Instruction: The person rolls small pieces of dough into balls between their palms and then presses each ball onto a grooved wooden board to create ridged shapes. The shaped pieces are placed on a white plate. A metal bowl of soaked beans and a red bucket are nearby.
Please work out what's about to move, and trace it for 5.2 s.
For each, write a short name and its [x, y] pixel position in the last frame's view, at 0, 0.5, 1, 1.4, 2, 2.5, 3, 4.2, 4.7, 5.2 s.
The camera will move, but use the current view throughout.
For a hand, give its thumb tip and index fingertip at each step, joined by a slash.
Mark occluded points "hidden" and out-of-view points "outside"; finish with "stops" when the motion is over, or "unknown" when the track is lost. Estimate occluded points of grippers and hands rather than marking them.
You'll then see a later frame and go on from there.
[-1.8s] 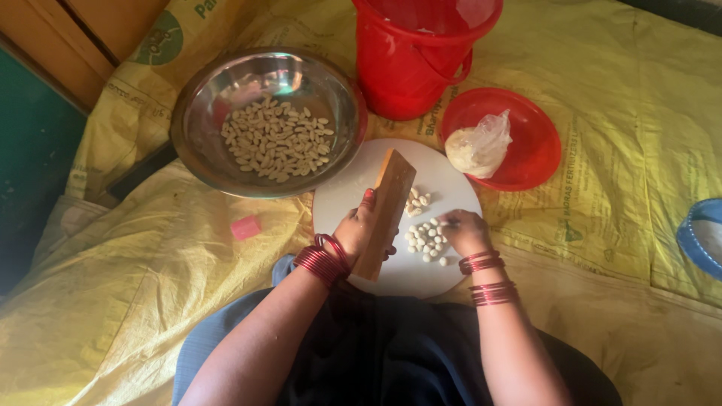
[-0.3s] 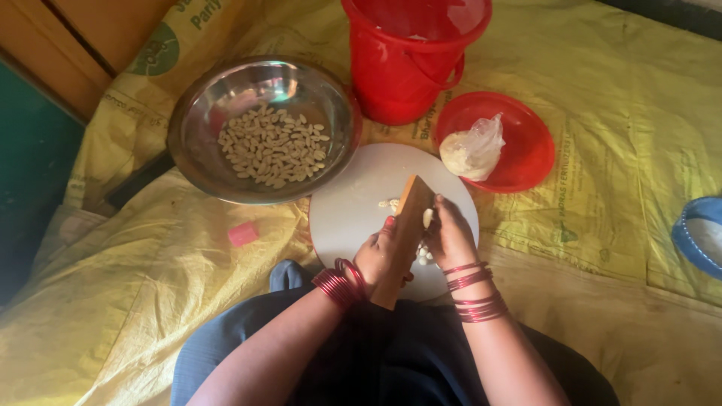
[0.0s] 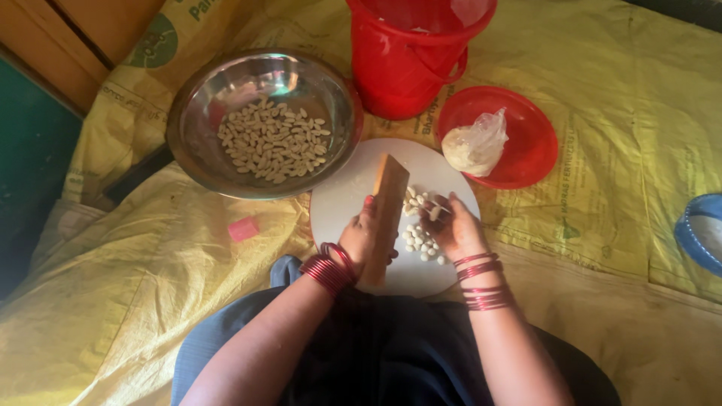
grooved wooden board: [384, 220] [374, 214] [368, 209] [385, 213] [395, 220] [398, 231] [390, 231] [375, 213] [380, 213] [389, 216]
small dough piece: hidden hidden hidden [410, 209] [392, 227] [413, 217] [405, 213] hidden hidden hidden
small dough piece: hidden hidden hidden hidden hidden hidden hidden [439, 230] [423, 213] [387, 228]
left hand: [368, 196]/[391, 225] [356, 190]/[383, 219] [350, 186]/[378, 210] [359, 189]/[398, 213] [372, 196]/[408, 218] [383, 204]/[408, 232] [380, 204]/[400, 235] [357, 185]/[384, 212] [358, 187]/[392, 210] [365, 191]/[405, 211]
right hand: [453, 196]/[438, 201] [455, 208]/[450, 206] [446, 242]/[447, 222] [412, 217]/[412, 205] [389, 230]/[413, 217] [418, 207]/[435, 201] [409, 214]/[413, 200] [444, 232]/[436, 224] [423, 217]/[421, 208] [387, 233]/[401, 227]

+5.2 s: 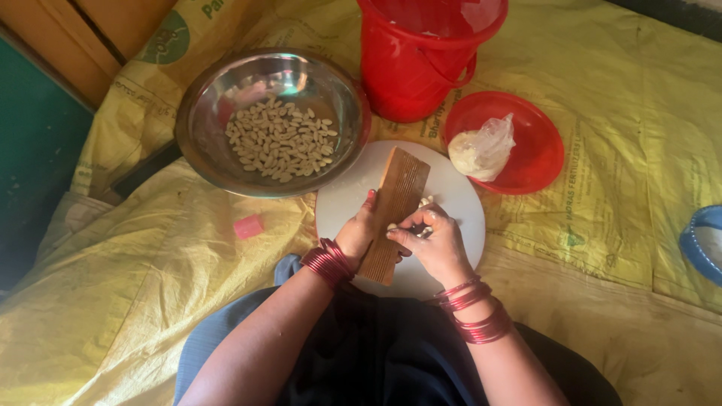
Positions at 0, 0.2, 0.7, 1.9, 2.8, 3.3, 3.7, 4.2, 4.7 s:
grooved wooden board: [394, 217] [396, 220] [401, 233] [383, 215] [383, 215] [392, 219] [397, 221] [401, 231] [392, 228]
small dough piece: [391, 228] [395, 225] [414, 219] [437, 209] [437, 209] hidden hidden hidden hidden
small dough piece: hidden hidden hidden [445, 227] [448, 219] [396, 226] [393, 229] [417, 214] [433, 209]
left hand: [371, 191]/[409, 212] [377, 192]/[408, 218] [388, 202]/[414, 235] [366, 187]/[395, 214] [365, 187]/[394, 214] [374, 191]/[404, 216] [379, 193]/[409, 220] [387, 201]/[411, 233] [382, 198]/[399, 227]
right hand: [391, 233]/[405, 228] [396, 226]/[423, 213] [434, 197]/[437, 202] [453, 229]/[442, 219] [445, 219]/[449, 213] [401, 228]/[402, 224] [392, 227]/[417, 219] [438, 201]/[430, 199] [440, 209]/[436, 203]

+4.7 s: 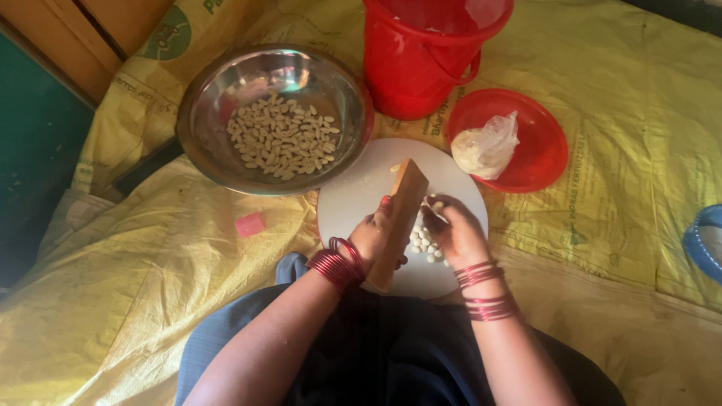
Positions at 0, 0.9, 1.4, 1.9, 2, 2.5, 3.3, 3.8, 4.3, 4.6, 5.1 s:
small dough piece: [437, 206] [451, 187] stops
small dough piece: hidden hidden [417, 210] [397, 223] [400, 224] [417, 214] [455, 202] hidden hidden hidden hidden
small dough piece: hidden hidden hidden hidden hidden hidden hidden hidden [416, 215] [395, 231] [415, 214]
left hand: [385, 196]/[402, 225] [372, 186]/[394, 215] [371, 184]/[403, 208] [379, 189]/[411, 217] [383, 191]/[410, 221] [390, 199]/[409, 231] [373, 188]/[394, 218] [372, 188]/[394, 217] [375, 187]/[402, 218] [376, 188]/[409, 205] [388, 195]/[416, 226]
right hand: [443, 206]/[439, 201] [438, 235]/[442, 221] [422, 216]/[424, 207] [395, 226]/[418, 216] [399, 221]/[427, 211] [423, 207]/[438, 207] [479, 198]/[476, 192] [446, 244]/[440, 239] [420, 221]/[419, 211] [394, 236]/[407, 231] [420, 206]/[441, 206]

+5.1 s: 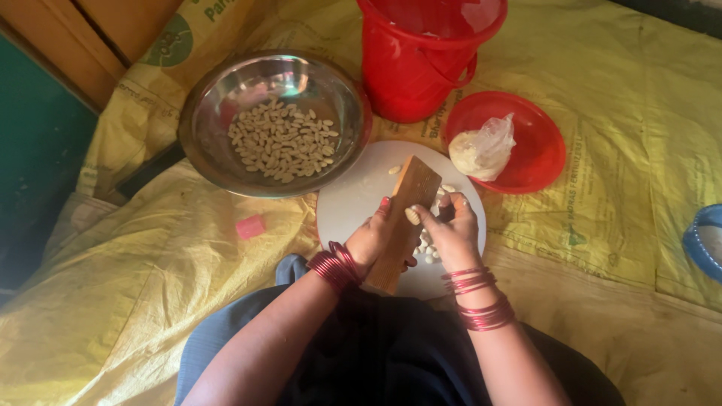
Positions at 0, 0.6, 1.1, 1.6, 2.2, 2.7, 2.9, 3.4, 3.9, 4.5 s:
grooved wooden board: [404, 224] [390, 218] [386, 215] [386, 211] [393, 210] [406, 226] [410, 230] [402, 224] [400, 226] [388, 216]
small dough piece: [413, 215] [450, 223] hidden hidden hidden hidden hidden hidden hidden hidden
small dough piece: hidden hidden hidden [425, 205] [390, 228] [411, 222] [421, 222] [411, 212] [414, 213] [454, 221]
left hand: [385, 196]/[414, 228] [373, 190]/[395, 220] [373, 190]/[394, 218] [366, 186]/[399, 210] [367, 187]/[405, 204] [387, 198]/[418, 221] [392, 202]/[419, 227] [384, 198]/[412, 225] [385, 199]/[409, 228] [371, 189]/[399, 216]
right hand: [417, 207]/[438, 207] [459, 206]/[455, 204] [435, 232]/[423, 223] [431, 210]/[429, 203] [391, 236]/[397, 231] [414, 214]/[440, 208] [438, 199]/[445, 197] [412, 217]/[420, 210] [414, 218]/[420, 210] [457, 215]/[453, 214]

